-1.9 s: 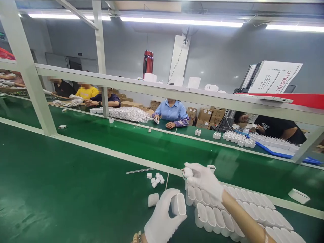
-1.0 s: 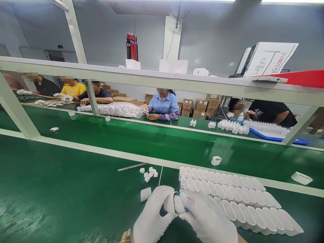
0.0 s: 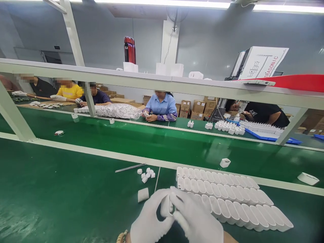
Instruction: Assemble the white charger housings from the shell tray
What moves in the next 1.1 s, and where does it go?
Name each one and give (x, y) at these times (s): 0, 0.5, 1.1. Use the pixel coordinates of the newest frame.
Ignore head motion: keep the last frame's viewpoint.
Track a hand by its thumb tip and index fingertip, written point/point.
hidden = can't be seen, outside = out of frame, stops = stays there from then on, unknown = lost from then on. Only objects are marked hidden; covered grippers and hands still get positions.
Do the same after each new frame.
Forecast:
white charger shell: (166, 207) (172, 229) (172, 239)
white charger insert with circuit board: (171, 205) (174, 227) (174, 238)
left hand: (172, 212)/(175, 197) (179, 242)/(174, 235) outside
right hand: (177, 215)/(168, 196) (173, 213)/(181, 223) (175, 228)/(178, 237)

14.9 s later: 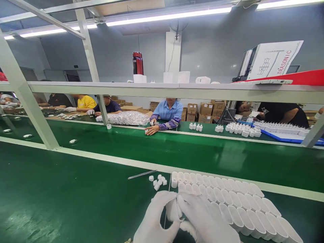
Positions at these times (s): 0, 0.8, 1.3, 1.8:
white charger shell: (173, 210) (180, 230) (178, 239) outside
white charger insert with circuit board: (179, 208) (183, 224) (181, 238) hidden
left hand: (171, 218)/(174, 197) (182, 224)/(181, 200) (191, 240)/(193, 223) outside/(181, 216)
right hand: (186, 218)/(179, 211) (188, 216)/(183, 227) (184, 229)/(189, 236) outside

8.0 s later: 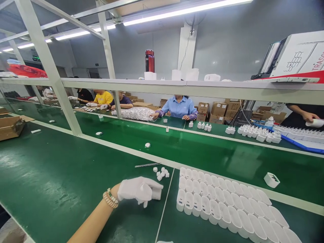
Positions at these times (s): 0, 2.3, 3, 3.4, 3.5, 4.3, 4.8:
white charger shell: hidden (161, 189) (159, 199) (160, 204) (161, 205) (160, 206) (162, 235)
white charger insert with circuit board: (147, 145) (164, 149) (165, 200) (165, 206) (166, 206) (163, 204) (165, 233)
white charger shell: (156, 193) hidden hidden hidden hidden (159, 181) (159, 181)
left hand: (153, 199)/(161, 189) (159, 188)/(165, 172) (162, 194)/(165, 174) (158, 195)/(164, 179) (160, 197)/(165, 179) (163, 202)/(166, 179) (166, 242)/(176, 202)

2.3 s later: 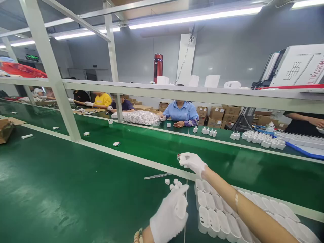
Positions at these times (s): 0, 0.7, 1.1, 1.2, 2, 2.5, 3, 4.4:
white charger shell: (181, 207) (184, 221) (184, 227) (185, 229) (184, 230) outside outside outside
white charger insert with circuit board: (181, 160) (193, 224) (193, 231) (194, 232) (189, 228) outside outside outside
left hand: (177, 205)/(182, 186) (184, 214)/(187, 190) (179, 215)/(184, 195) (182, 217)/(185, 195) (186, 223)/(187, 194) outside/(203, 224) outside/(192, 206) outside/(191, 204)
right hand: (182, 161)/(181, 160) outside/(195, 234) outside outside outside/(182, 222) outside/(183, 234) outside outside

